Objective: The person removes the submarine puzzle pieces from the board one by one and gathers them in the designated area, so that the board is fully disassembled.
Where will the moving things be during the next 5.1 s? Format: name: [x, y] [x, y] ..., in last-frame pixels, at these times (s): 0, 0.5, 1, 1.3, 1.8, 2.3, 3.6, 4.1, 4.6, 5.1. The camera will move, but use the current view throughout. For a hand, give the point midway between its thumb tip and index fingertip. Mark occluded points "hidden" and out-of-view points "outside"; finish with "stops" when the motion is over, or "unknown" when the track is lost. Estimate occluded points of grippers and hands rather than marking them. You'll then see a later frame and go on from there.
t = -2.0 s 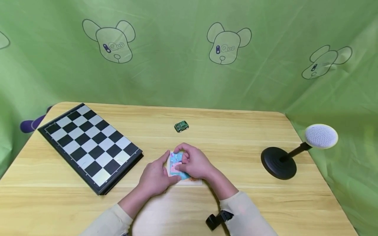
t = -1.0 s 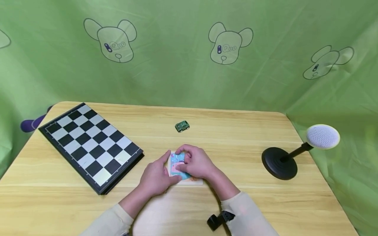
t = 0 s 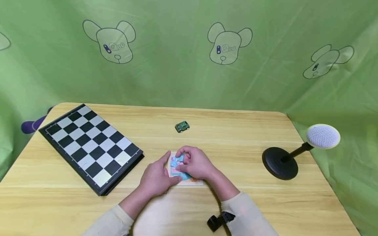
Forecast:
blue and pink corner puzzle piece: [175, 159] [176, 160] [176, 161] [179, 162] [193, 161] [205, 160] [211, 157] [211, 156] hidden hidden
right hand: [186, 162] [187, 163] [188, 163] [191, 163] [204, 162] [216, 160] [223, 156] [219, 155] [204, 159] [196, 158]

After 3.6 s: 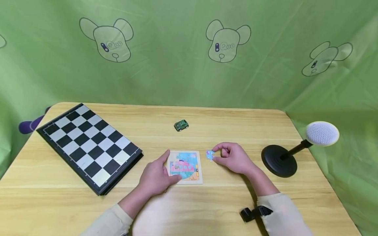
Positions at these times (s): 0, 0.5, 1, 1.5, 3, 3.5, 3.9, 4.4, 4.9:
right hand: [222, 155] [219, 154] [203, 157] [195, 157] [195, 158] stops

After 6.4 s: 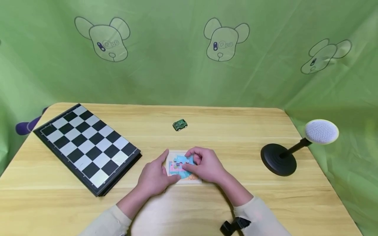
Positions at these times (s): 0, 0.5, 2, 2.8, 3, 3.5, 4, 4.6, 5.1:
light blue edge puzzle piece: [182, 160] [195, 159] [223, 154] stops
right hand: [194, 161] [207, 161] [234, 154] [233, 154] [233, 154] [229, 155] [214, 157] [203, 156] [202, 156]

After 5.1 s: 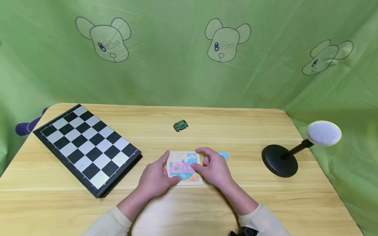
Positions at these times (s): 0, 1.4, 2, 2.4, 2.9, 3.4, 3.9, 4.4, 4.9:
right hand: [203, 157] [203, 159] [203, 159] [202, 159] [201, 159] [202, 160] [197, 163] stops

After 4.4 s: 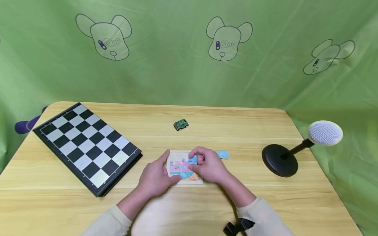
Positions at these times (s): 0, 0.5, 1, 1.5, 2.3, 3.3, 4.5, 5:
blue corner puzzle piece with pale spot: [193, 160] [190, 158] [190, 161] [192, 162] [214, 161] [236, 155] stops
right hand: [198, 162] [198, 160] [199, 162] [201, 163] [222, 162] [244, 156] [244, 156] [231, 156]

